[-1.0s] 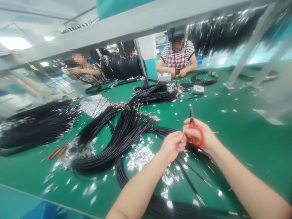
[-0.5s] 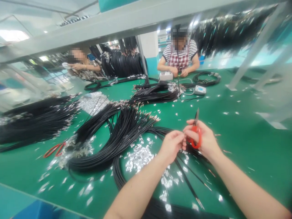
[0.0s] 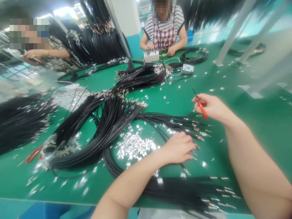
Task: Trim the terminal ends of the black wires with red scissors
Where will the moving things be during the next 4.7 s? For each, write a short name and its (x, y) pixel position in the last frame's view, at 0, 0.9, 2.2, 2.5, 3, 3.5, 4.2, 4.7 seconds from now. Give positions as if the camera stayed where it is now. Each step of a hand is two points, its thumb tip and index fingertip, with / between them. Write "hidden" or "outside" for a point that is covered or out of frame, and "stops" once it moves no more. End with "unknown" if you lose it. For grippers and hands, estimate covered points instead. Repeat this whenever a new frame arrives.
red-handled scissors: (201, 106) (185, 113) (179, 117) (180, 117) (181, 116) (181, 120) (181, 126) (188, 121)
black wire with terminal: hidden (172, 120) (171, 120) (171, 120) (170, 121) (163, 116) (164, 115) (166, 115)
left hand: (193, 154)/(192, 150) (177, 119)/(174, 120) (176, 119)/(173, 122) (175, 118)/(173, 122) (173, 118)/(172, 123) (167, 113)/(166, 116) (166, 113)/(167, 117) (168, 114)/(169, 117)
right hand: (196, 109)/(193, 104) (176, 113)/(177, 106) (172, 115)/(176, 111) (174, 113)/(177, 109) (174, 113)/(179, 108) (171, 118)/(174, 113) (172, 122)/(173, 116) (173, 117)/(175, 112)

